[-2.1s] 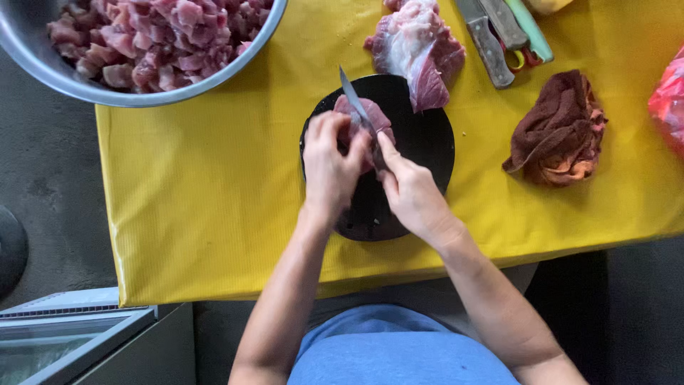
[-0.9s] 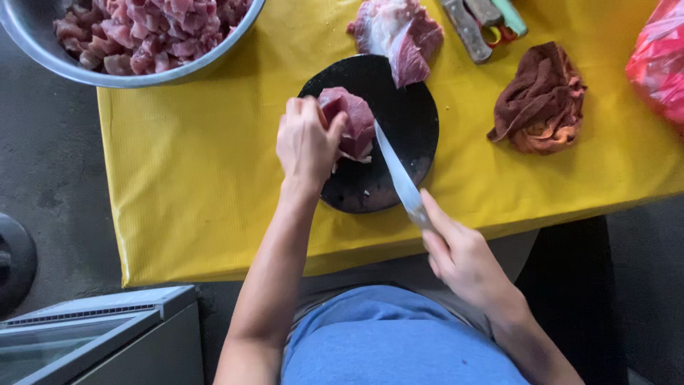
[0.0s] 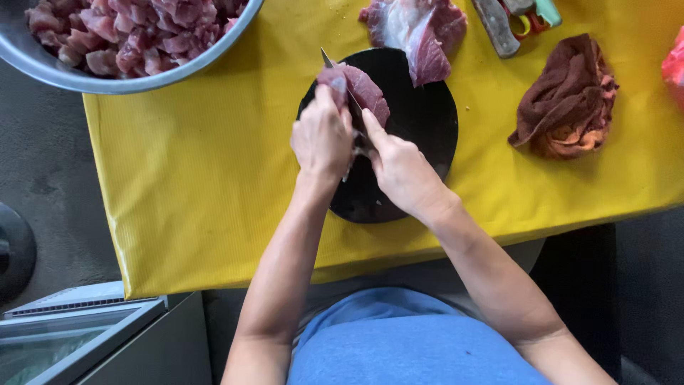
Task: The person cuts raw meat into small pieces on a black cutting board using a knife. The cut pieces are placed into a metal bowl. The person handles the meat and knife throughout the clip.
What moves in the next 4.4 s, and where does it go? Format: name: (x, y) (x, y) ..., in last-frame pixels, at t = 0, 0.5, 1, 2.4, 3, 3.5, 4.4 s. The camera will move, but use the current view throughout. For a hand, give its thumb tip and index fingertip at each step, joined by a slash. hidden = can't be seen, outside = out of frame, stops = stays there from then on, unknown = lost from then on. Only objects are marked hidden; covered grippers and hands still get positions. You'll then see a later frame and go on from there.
wooden-handled knife: (356, 112) (400, 189) (400, 120) (426, 193) (413, 159) (446, 172) (413, 136)
lean raw meat chunk: (355, 98) (354, 108) (395, 98) (419, 105) stops
raw meat strip: hidden hidden hidden (283, 63) (360, 137) (358, 115) (375, 126)
left hand: (345, 108)/(330, 102) (305, 92)/(296, 97) (347, 105)/(344, 96) (266, 22)/(265, 32) (331, 115)/(327, 96) (388, 159)/(379, 139) (377, 140)/(374, 107)
right hand: (372, 153)/(366, 109) (431, 239)/(420, 194) (413, 162)/(417, 118) (450, 241)/(443, 199) (434, 217)/(436, 174) (461, 232)/(465, 184) (430, 193)/(432, 147)

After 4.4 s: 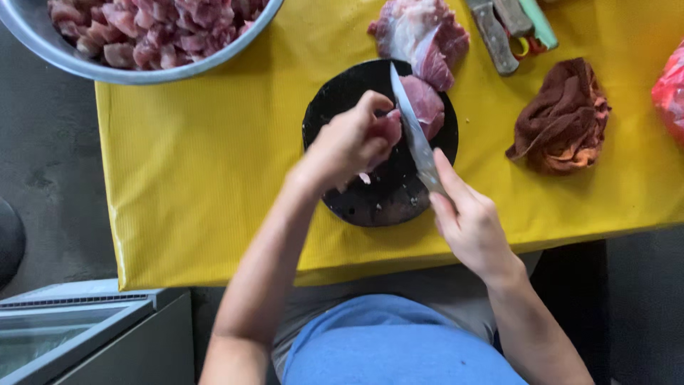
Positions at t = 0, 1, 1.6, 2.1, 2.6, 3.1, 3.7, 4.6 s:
wooden-handled knife: (419, 144) (388, 198) (429, 179) (397, 191) (375, 163) (398, 209) (390, 183) (367, 179)
raw meat strip: (382, 134) (333, 151) (353, 143) (362, 151) (362, 154) (337, 128) (338, 157) (341, 157)
left hand: (384, 147)/(382, 116) (346, 161)/(328, 151) (367, 138)/(354, 145) (363, 169)/(356, 144) (366, 170)/(363, 147) (348, 154)/(337, 117) (315, 122)/(307, 109) (341, 153)/(340, 149)
right hand: (434, 200)/(437, 156) (420, 243)/(410, 203) (442, 234)/(445, 190) (420, 244)/(416, 199) (393, 209)/(388, 164) (428, 253)/(420, 209) (417, 236)/(412, 191) (386, 215)/(377, 173)

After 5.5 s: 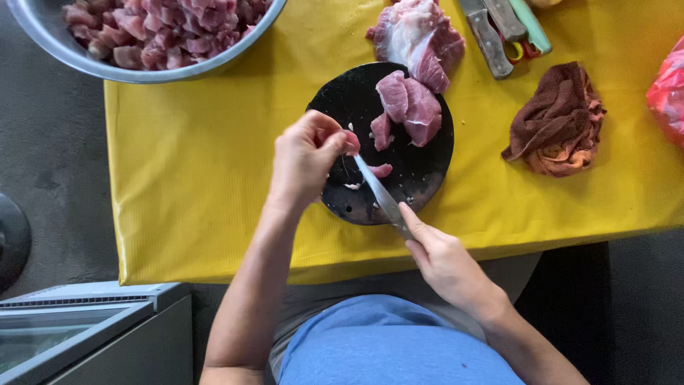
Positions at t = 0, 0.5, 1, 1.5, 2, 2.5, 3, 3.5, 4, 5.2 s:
wooden-handled knife: (385, 200) (392, 174) (360, 149) (374, 171) (350, 151) (345, 147) (360, 172) (357, 181) (437, 175) (438, 196)
raw meat strip: (344, 142) (324, 130) (332, 124) (321, 133) (318, 126) (330, 143) (324, 141) (312, 143) hidden hidden
left hand: (344, 130)/(343, 134) (320, 130)/(313, 138) (335, 141)/(331, 136) (332, 146)/(313, 123) (325, 143)/(317, 134) (334, 146)/(331, 140) (326, 148)/(322, 139) (319, 137)/(314, 133) (374, 163)/(374, 150) (391, 160)/(395, 149)
right hand: (408, 243)/(402, 200) (416, 230)/(411, 188) (387, 195)/(375, 153) (406, 220)/(393, 177) (379, 197)/(366, 158) (369, 194)/(360, 154) (391, 219)/(379, 176) (386, 227)/(375, 185) (459, 240)/(460, 190) (458, 258)/(457, 214)

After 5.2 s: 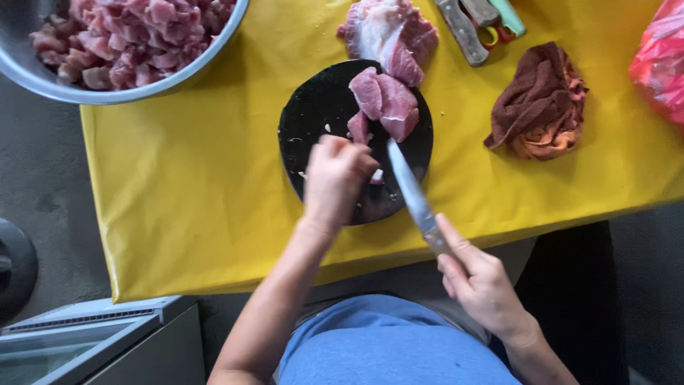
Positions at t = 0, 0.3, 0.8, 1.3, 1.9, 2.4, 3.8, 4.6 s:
wooden-handled knife: (415, 199) (445, 176) (452, 171) (385, 184) (352, 163) (357, 186) (358, 176) (454, 159)
small raw meat scrap: (358, 126) (358, 126) (358, 126) (343, 149) (340, 143) (326, 147) (305, 148) hidden
left hand: (364, 166)/(365, 155) (373, 157)/(375, 148) (235, 42)/(210, 21) (338, 168)/(337, 149) (334, 149)/(334, 147) (321, 160)/(317, 153) (309, 153)/(302, 150) (245, 38)/(251, 37)
right hand: (438, 261)/(435, 215) (460, 241)/(466, 193) (461, 232)/(470, 183) (412, 232)/(405, 191) (377, 211)/(367, 169) (389, 231)/(377, 188) (386, 218)/(376, 177) (464, 218)/(472, 171)

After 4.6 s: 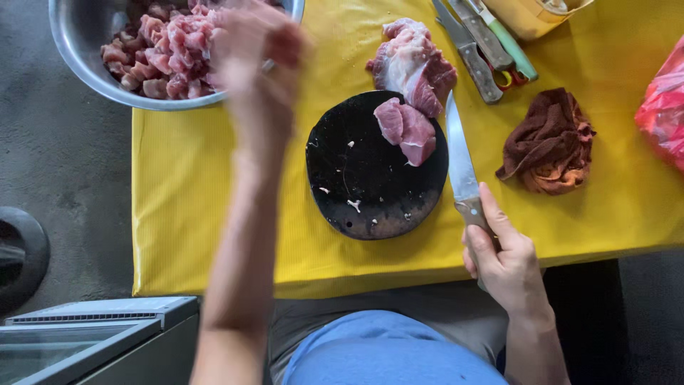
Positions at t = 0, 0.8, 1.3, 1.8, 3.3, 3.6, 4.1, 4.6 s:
wooden-handled knife: (463, 176) (447, 187) (385, 180) (375, 181) (393, 210) (408, 219) (454, 186) (470, 198)
raw meat slice: (389, 120) (365, 121) (353, 155) (352, 152) (368, 166) (355, 159) (349, 150) (340, 148)
left hand: (282, 56)/(286, 55) (365, 120)/(360, 110) (344, 143)/(340, 127) (340, 140)/(338, 127) (358, 159)/(360, 141) (361, 162)/(349, 156) (346, 147)/(335, 135) (364, 185)/(376, 171)
right hand: (470, 232)/(479, 188) (456, 242)/(463, 200) (400, 227)/(399, 185) (394, 228)/(390, 186) (413, 258)/(409, 214) (431, 253)/(428, 210) (467, 240)/(471, 196) (475, 247)/(482, 206)

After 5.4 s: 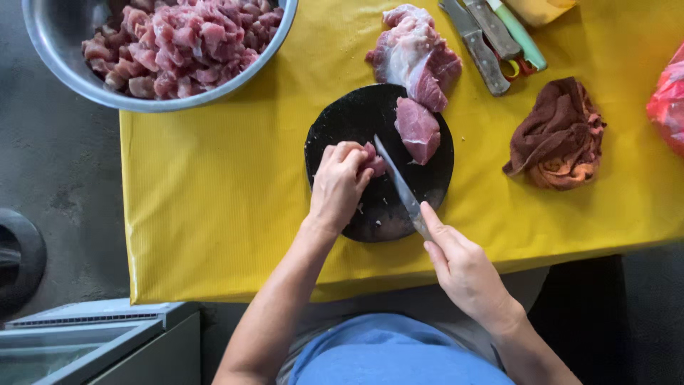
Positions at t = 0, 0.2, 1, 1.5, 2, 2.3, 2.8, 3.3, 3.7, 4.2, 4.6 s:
wooden-handled knife: (404, 192) (403, 193) (415, 220) (389, 182) (393, 203) (406, 183) (357, 158) (396, 189) (371, 188) (384, 212) (371, 195)
raw meat slice: (370, 159) (370, 155) (361, 157) (357, 147) (353, 153) (347, 155) (346, 151) (341, 158) (341, 155) (344, 164) (342, 158)
left hand: (371, 170)/(368, 154) (366, 171)/(367, 155) (364, 166)/(355, 143) (357, 162)/(352, 147) (353, 159)/(349, 147) (346, 169)/(327, 140) (348, 165)/(343, 151) (336, 174)/(316, 138) (345, 171)/(341, 155) (340, 171)/(334, 150) (341, 175)/(335, 156)
right hand: (425, 243)/(422, 201) (429, 243)/(421, 200) (443, 269)/(435, 225) (414, 225)/(403, 181) (422, 253)/(412, 209) (427, 229)/(421, 186) (383, 206)/(373, 165) (422, 246)/(415, 202) (398, 233)/(386, 190) (414, 258)/(402, 213) (399, 243)/(388, 198)

